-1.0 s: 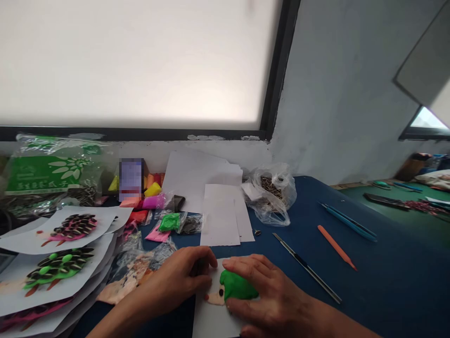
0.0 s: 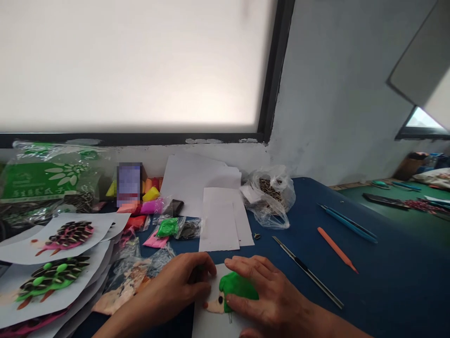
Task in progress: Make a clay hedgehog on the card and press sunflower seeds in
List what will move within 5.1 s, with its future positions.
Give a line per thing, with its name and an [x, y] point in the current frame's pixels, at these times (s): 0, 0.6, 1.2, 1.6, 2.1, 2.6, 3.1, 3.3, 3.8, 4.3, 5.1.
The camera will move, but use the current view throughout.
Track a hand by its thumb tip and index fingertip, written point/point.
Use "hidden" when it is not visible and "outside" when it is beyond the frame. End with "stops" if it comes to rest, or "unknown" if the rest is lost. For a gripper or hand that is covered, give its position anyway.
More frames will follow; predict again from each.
white card with clay hedgehog: [222, 306] [223, 304] [230, 300] stops
left hand: [202, 287]/[214, 280] [202, 289]/[214, 282] [200, 289]/[222, 280] [204, 287]/[220, 274] [203, 284]/[221, 274] [199, 285]/[221, 275] [199, 284]/[222, 276] [199, 285]/[222, 274] [200, 285]/[223, 277] [199, 287]/[220, 276] [197, 290]/[217, 283]
right hand: [237, 336]/[226, 301] [237, 329]/[226, 289] [250, 288]/[236, 278] [256, 287]/[234, 275] [260, 280]/[237, 270] [259, 290]/[235, 276] [257, 289]/[234, 273] [252, 295]/[230, 279] [252, 290]/[237, 281] [259, 287]/[238, 274] [236, 308]/[224, 278]

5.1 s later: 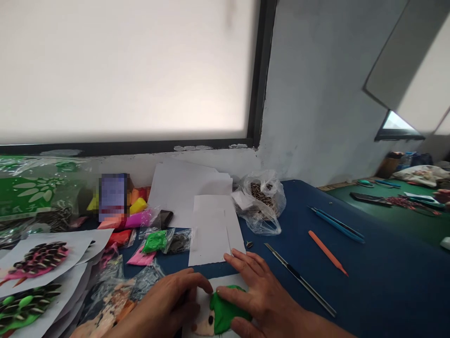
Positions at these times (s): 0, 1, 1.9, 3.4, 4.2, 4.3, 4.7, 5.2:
left hand: [186, 309]/[208, 298] [189, 306]/[206, 294] [192, 304]/[209, 292] [193, 304]/[207, 294] [193, 303]/[206, 293] [194, 304]/[206, 295] [195, 298]/[211, 290] [196, 297]/[212, 290]
right hand: [226, 326]/[215, 292] outside/[217, 324] outside/[218, 295] outside/[226, 331] [248, 315]/[246, 315] [241, 327]/[242, 325] [235, 325]/[237, 298] outside/[220, 271]

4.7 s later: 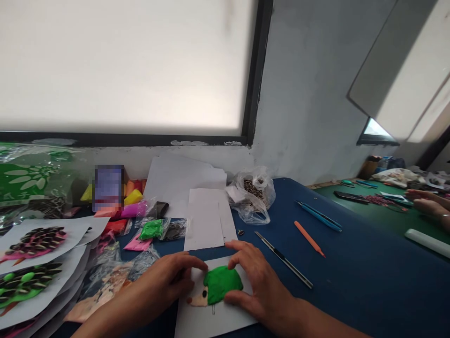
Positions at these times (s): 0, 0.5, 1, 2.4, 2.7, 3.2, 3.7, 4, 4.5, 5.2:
white card with clay hedgehog: [214, 297] [212, 297] [213, 298] [218, 293] [219, 291] [218, 292] [212, 300] [210, 302] [221, 280] [221, 280]
left hand: [191, 277]/[205, 271] [192, 276]/[206, 272] [192, 275]/[206, 271] [191, 281]/[200, 275] [191, 283]/[195, 280] [188, 282]/[196, 281] [187, 283]/[196, 279] [189, 281]/[197, 272] [204, 236]/[192, 248] [142, 245]/[152, 236]
right hand: [227, 298]/[229, 276] [212, 316]/[214, 254] [212, 305]/[215, 254] [234, 285]/[236, 234] [237, 276]/[233, 240] [249, 283]/[225, 264] [215, 308]/[208, 282] [216, 298]/[207, 271] [189, 256]/[190, 242] [175, 228]/[187, 234]

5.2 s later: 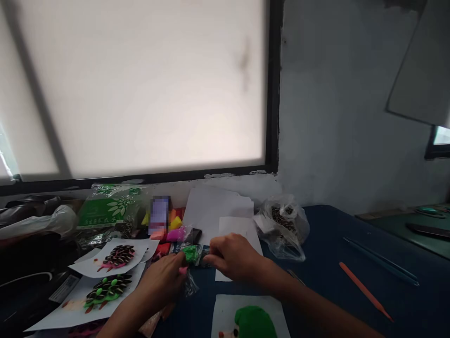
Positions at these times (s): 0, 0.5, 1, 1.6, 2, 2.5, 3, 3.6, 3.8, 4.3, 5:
packet of green clay: [191, 253] [194, 252] [209, 249] [213, 257] [214, 260] [213, 259] [212, 262] [209, 261] [206, 264] [206, 251] [207, 272]
left hand: [179, 269]/[187, 262] [185, 255]/[199, 237] [215, 252]/[217, 241] [225, 259]/[221, 255] [221, 269]/[225, 252] [221, 247]/[222, 247] [221, 246]/[221, 252] [218, 238]/[214, 250] [222, 244]/[215, 255] [220, 256]/[212, 262] [215, 255]/[210, 268]
right hand: [207, 256]/[216, 263] [224, 250]/[217, 252] [222, 244]/[217, 247] [224, 249]/[212, 253] [224, 253]/[216, 255] [218, 252]/[210, 253] [222, 249]/[220, 254] [219, 244]/[226, 256] [216, 251]/[222, 262] [212, 248]/[221, 255] [213, 257]/[220, 266]

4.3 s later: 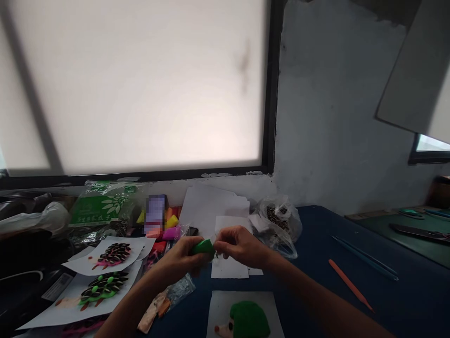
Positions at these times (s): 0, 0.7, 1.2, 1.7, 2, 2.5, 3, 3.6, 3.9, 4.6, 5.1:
packet of green clay: [204, 249] [203, 267] [213, 237] [188, 235] [191, 248] [188, 254] stops
packet of brown clay: [165, 306] [165, 306] [165, 306] [165, 306] [165, 306] [165, 306] [165, 306] [165, 306] [165, 306] [165, 306] [172, 292]
left hand: [217, 254]/[209, 260] [212, 253]/[206, 266] [190, 251]/[194, 254] [180, 259]/[189, 265] [186, 244]/[191, 246] [205, 269]/[212, 255] [217, 288]/[217, 300] [212, 290]/[211, 301] [211, 285]/[210, 296] [168, 279]/[177, 274] [172, 282]/[180, 272]
right hand: [210, 247]/[218, 253] [210, 255]/[216, 264] [219, 237]/[225, 249] [194, 236]/[193, 243] [192, 253]/[194, 249] [223, 265]/[225, 268] [234, 279]/[233, 288] [232, 285]/[229, 292] stops

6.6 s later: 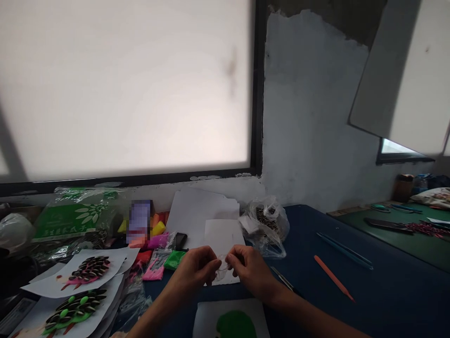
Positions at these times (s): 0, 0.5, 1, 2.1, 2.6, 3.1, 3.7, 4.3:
packet of brown clay: [219, 269] [217, 259] [219, 265] [219, 260] [219, 263] [220, 266] [222, 264] [219, 263]
left hand: [225, 259]/[217, 269] [221, 246]/[215, 252] [220, 251]/[218, 259] [221, 268]/[218, 261] [222, 258]/[213, 268] [223, 264]/[217, 267] [229, 272]/[218, 273] [227, 260]/[223, 273]
right hand: [225, 257]/[225, 270] [228, 253]/[235, 252] [226, 258]/[227, 262] [228, 261]/[226, 264] [221, 264]/[224, 275] [229, 267]/[223, 274] [223, 261]/[220, 274] [220, 262]/[222, 278]

